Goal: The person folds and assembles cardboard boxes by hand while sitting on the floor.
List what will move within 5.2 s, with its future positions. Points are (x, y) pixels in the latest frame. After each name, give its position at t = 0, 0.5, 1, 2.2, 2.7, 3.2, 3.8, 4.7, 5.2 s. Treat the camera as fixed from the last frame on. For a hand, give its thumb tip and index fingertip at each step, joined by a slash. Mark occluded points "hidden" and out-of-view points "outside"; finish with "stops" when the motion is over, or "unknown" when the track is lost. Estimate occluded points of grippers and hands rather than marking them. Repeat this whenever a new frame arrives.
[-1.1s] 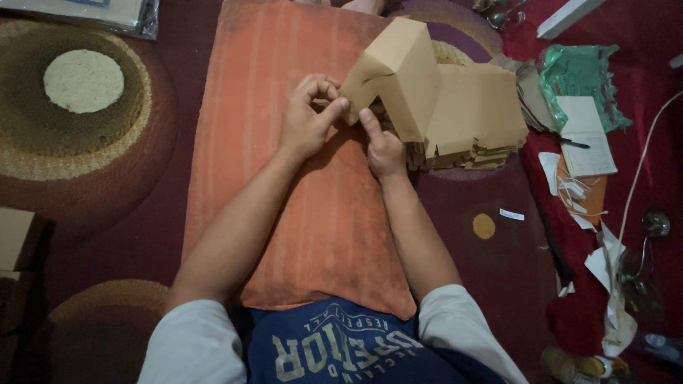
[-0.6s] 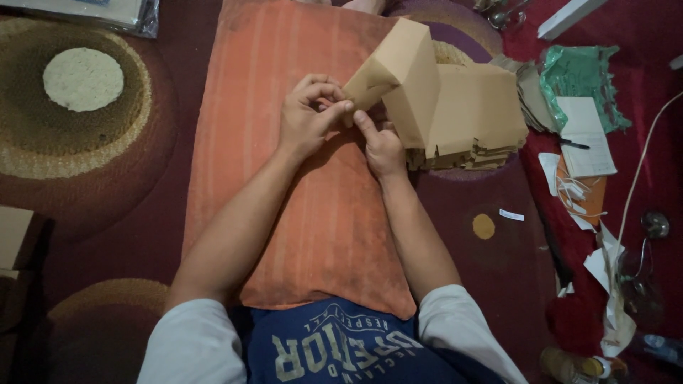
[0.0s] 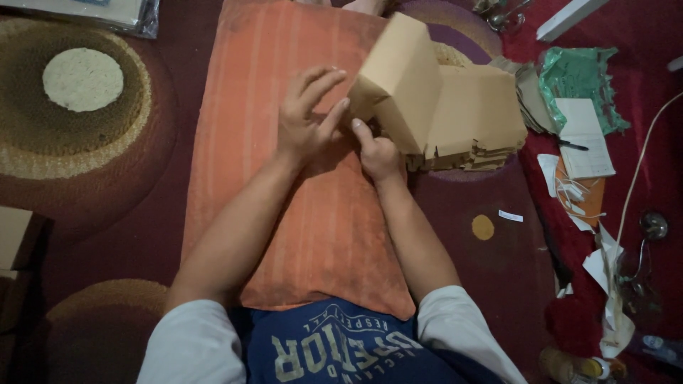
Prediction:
brown folded cardboard box: (397, 79) (390, 74) (390, 72) (345, 52) (341, 50) (350, 53) (354, 54) (340, 55) (344, 83)
left hand: (343, 98)/(341, 76) (353, 100)/(352, 86) (350, 100)/(351, 87) (335, 95)/(321, 75) (334, 93)/(317, 59) (338, 109)/(333, 72) (343, 111)/(339, 78) (354, 109)/(326, 70) (308, 115)/(306, 77)
right hand: (358, 120)/(358, 123) (359, 117)/(371, 99) (359, 117)/(366, 103) (349, 117)/(371, 91) (349, 117)/(368, 89) (356, 112)/(372, 92) (358, 108)/(363, 91) (357, 120)/(372, 97) (379, 105)/(394, 85)

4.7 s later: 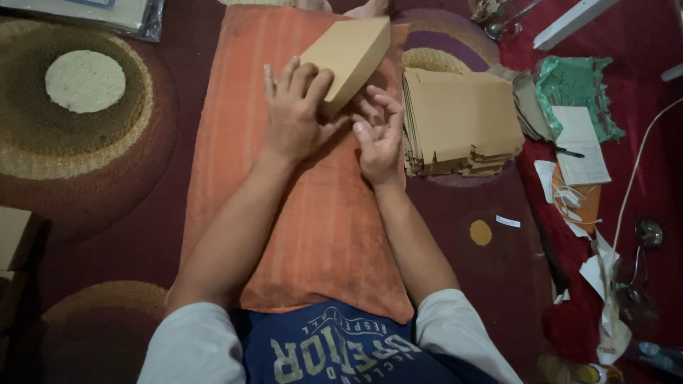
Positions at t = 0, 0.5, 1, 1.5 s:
brown folded cardboard box: (344, 60) (347, 87) stops
left hand: (356, 113)/(330, 74) (311, 119)/(310, 81) (322, 113)/(320, 83) (324, 117)/(322, 88)
right hand: (359, 124)/(374, 102) (380, 109)/(395, 90) (378, 111)/(390, 97) (380, 113)/(389, 109)

